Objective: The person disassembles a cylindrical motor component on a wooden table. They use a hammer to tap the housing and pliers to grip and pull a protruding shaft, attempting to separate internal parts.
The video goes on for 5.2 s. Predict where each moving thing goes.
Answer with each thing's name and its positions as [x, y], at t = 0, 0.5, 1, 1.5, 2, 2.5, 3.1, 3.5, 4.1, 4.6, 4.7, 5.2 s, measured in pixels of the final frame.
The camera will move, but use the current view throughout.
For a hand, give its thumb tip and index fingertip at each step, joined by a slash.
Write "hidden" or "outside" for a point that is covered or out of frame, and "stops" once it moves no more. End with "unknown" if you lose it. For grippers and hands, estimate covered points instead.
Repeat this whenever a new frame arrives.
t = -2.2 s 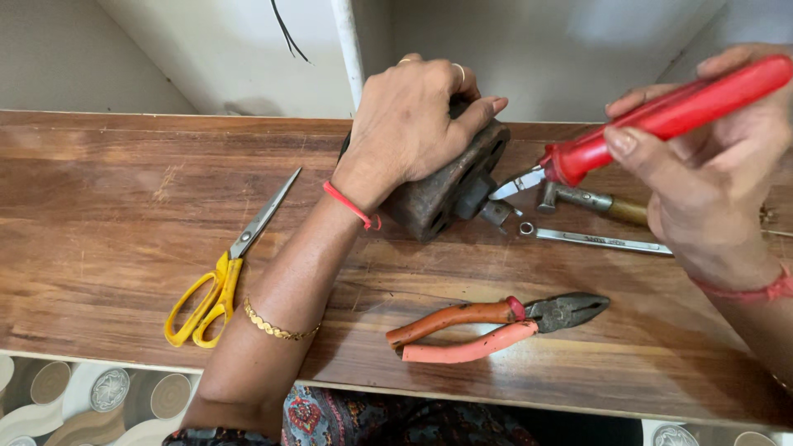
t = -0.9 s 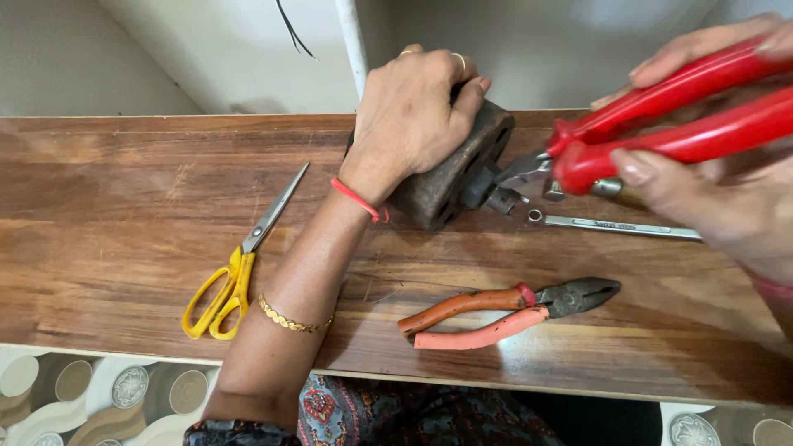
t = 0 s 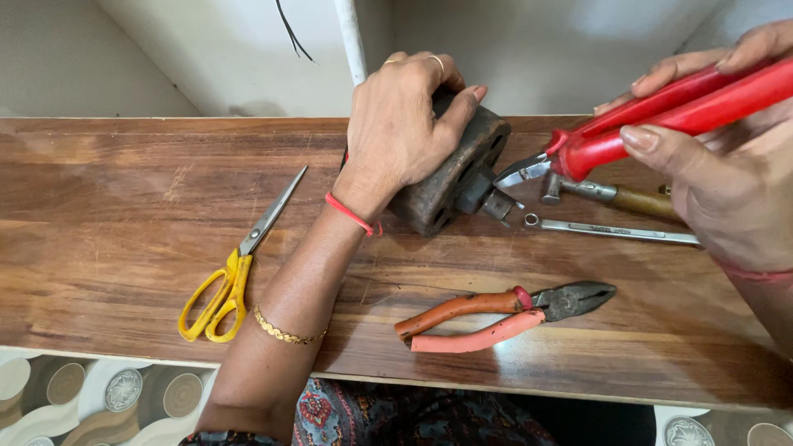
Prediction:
rusty cylindrical motor: [446, 166] [443, 166] [450, 167] [450, 165] [448, 165] [466, 160] [469, 162] [470, 162] [466, 154] [465, 155] [465, 155] [470, 160]
red-handled cutting pliers: [638, 128] [622, 138] [623, 129] [589, 99] [593, 96] [643, 111] [640, 120] [592, 84] [589, 82] [630, 99] [632, 102] [614, 96]
left hand: [477, 92]/[452, 103] [475, 91]/[449, 97] [468, 92]/[440, 87] [469, 91]/[441, 88] [473, 86]/[439, 86] [495, 72]/[464, 64] [497, 72]/[466, 67] [495, 67]/[466, 73] [490, 64]/[465, 68] stops
right hand: [638, 138]/[716, 75] [632, 133]/[706, 89] [593, 117]/[651, 83] [567, 94]/[637, 27] [562, 93]/[614, 28] [649, 107]/[710, 68] [630, 120]/[699, 86] [577, 73]/[631, 62] [578, 71]/[622, 43] [613, 99]/[667, 77] [618, 107]/[674, 83] [600, 84]/[654, 69]

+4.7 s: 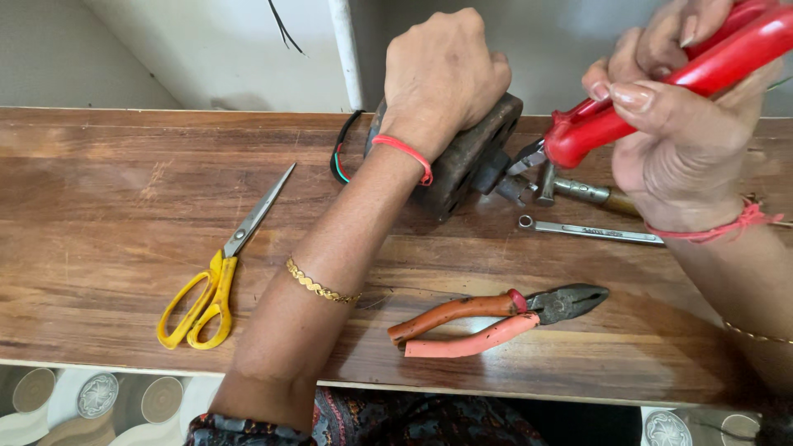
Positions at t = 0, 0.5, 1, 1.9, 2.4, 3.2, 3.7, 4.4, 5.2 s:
rusty cylindrical motor: [461, 151] [466, 156] [462, 150] [438, 146] [443, 141] [440, 138] [443, 168] [436, 141] [438, 129]
red-handled cutting pliers: [638, 99] [622, 90] [553, 66] [641, 98] [642, 138] [548, 71] [575, 252] [613, 257] [613, 257]
left hand: [492, 58]/[466, 58] [492, 58]/[468, 61] [493, 56]/[468, 56] [457, 153]/[428, 91] [475, 161]/[436, 87] [472, 158]/[439, 84] [505, 108]/[445, 88] [476, 131]/[387, 45] [464, 159]/[422, 100]
right hand: [622, 104]/[681, 80] [605, 79]/[661, 65] [546, 29]/[554, 23] [629, 81]/[678, 70] [613, 138]/[692, 97] [518, 53]/[548, 28] [564, 275]/[563, 210] [486, 223]/[527, 191] [496, 207]/[517, 195]

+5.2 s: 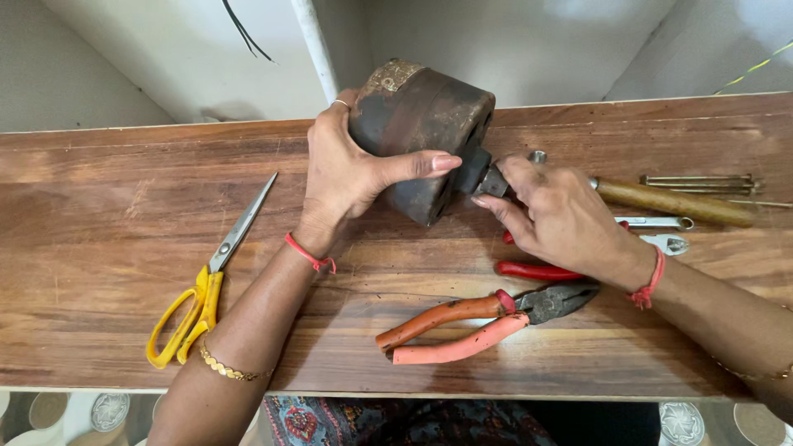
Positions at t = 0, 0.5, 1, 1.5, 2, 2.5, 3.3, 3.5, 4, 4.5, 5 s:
rusty cylindrical motor: [421, 134] [424, 134] [425, 133] [421, 134] [432, 128] [434, 130] [429, 132] [424, 130] [428, 138] [422, 154] [401, 164]
orange-handled combination pliers: [493, 317] [493, 317] [493, 317] [493, 317] [493, 317] [493, 317] [493, 317] [493, 317] [465, 335] [482, 353] [498, 369]
left hand: [448, 162]/[405, 106] [449, 162]/[413, 115] [449, 165]/[407, 107] [453, 172]/[389, 85] [449, 179]/[413, 71] [453, 178]/[416, 75] [446, 181]/[406, 76] [450, 175]/[403, 78] [449, 179]/[401, 76] [442, 200]/[392, 108] [474, 316]/[520, 316]
right hand: [485, 205]/[505, 193] [485, 204]/[517, 188] [484, 201]/[513, 184] [499, 174]/[488, 212] [480, 209]/[512, 198] [479, 212]/[509, 192] [505, 235]/[512, 196] [548, 249]/[542, 190] [478, 372]/[460, 305] [499, 355]/[473, 317] [510, 403]/[488, 362]

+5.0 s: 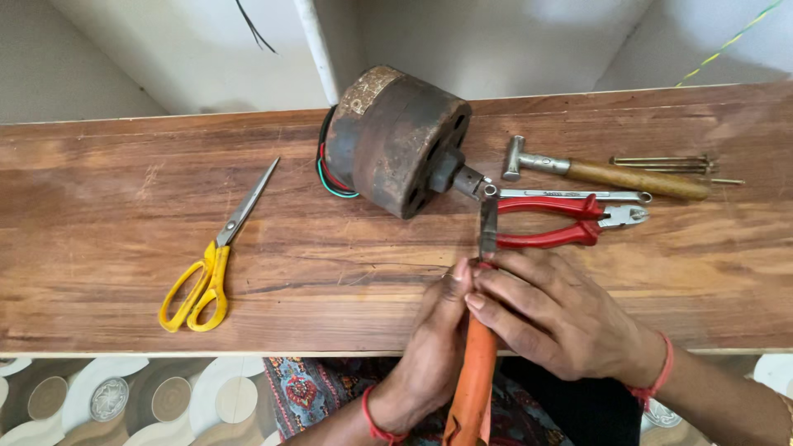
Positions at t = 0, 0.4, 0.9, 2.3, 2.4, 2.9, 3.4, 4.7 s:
orange-handled combination pliers: [481, 316] [551, 286] [570, 248] [569, 235] [570, 233] [579, 236] [587, 245] [593, 222]
left hand: [460, 268]/[500, 271] [544, 265]/[548, 255] [574, 277]/[550, 234] [580, 245]/[562, 212] [578, 256]/[568, 228] [425, 164]/[394, 57] [435, 152]/[405, 78] [430, 133]/[388, 76]
right hand: [490, 340]/[470, 301] [616, 311]/[589, 270] [633, 284]/[608, 240] [633, 261]/[599, 275] [629, 261]/[583, 237] [633, 265]/[612, 276] [616, 311]/[647, 311] [674, 247]/[662, 206]

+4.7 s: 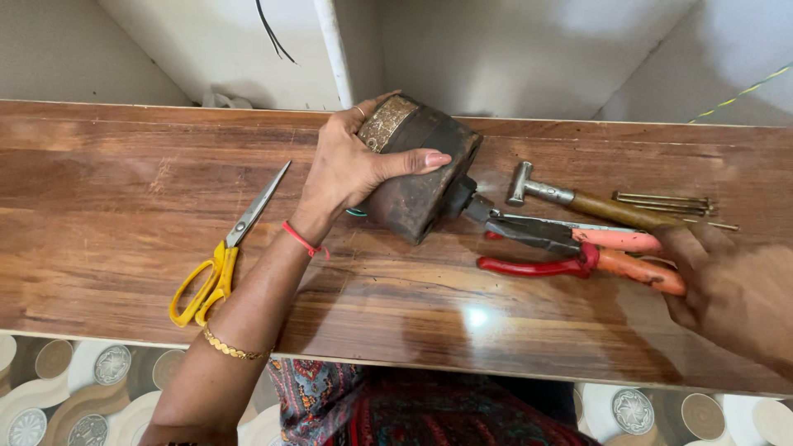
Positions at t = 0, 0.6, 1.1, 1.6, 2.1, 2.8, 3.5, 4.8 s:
orange-handled combination pliers: [589, 248] [603, 244] [601, 244] [581, 277] [579, 272] [578, 270] [580, 255] [577, 257]
left hand: [435, 164]/[397, 96] [420, 160]/[392, 93] [426, 171]/[393, 100] [421, 172]/[393, 98] [419, 170]/[392, 101] [416, 169]/[390, 103] [416, 173]/[389, 105] [415, 165]/[397, 119]
right hand: [663, 282]/[656, 241] [652, 312]/[650, 279] [638, 336]/[613, 299] [635, 358]/[606, 335] [624, 348]/[595, 329] [622, 352]/[599, 289] [619, 315]/[602, 256] [641, 326]/[616, 275]

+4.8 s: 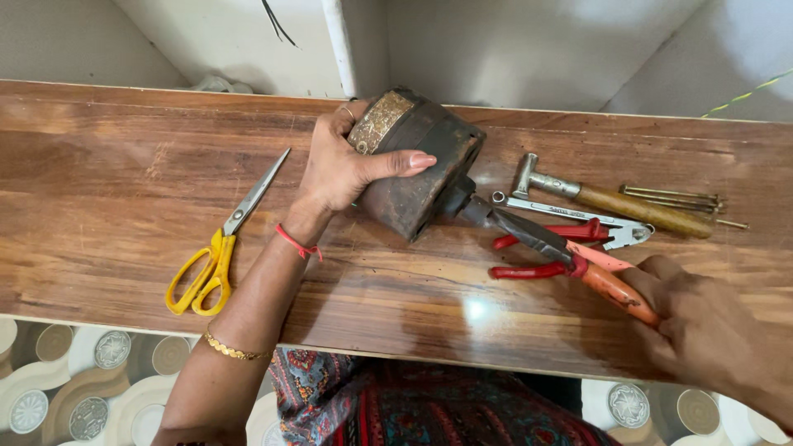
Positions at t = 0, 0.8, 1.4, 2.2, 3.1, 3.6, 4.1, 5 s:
rusty cylindrical motor: [415, 162] [413, 167] [417, 166] [418, 164] [423, 191] [420, 152] [444, 181] [453, 183]
orange-handled combination pliers: [580, 260] [573, 267] [576, 272] [613, 267] [529, 300] [531, 283] [569, 278] [569, 278]
small wooden-handled hammer: [610, 202] [610, 202] [610, 202] [610, 202] [610, 202] [610, 202] [605, 210] [669, 158]
left hand: [421, 165]/[403, 117] [421, 158]/[405, 128] [422, 156]/[410, 124] [419, 144]/[406, 127] [416, 228]/[408, 132] [454, 251]/[478, 237] [450, 274]/[455, 86] [458, 246]/[418, 123]
right hand: [643, 331]/[619, 279] [641, 332]/[630, 308] [629, 334]/[621, 313] [670, 328]/[635, 298] [550, 319]/[560, 274] [514, 305]/[527, 228] [589, 213]/[617, 193] [630, 177]/[631, 125]

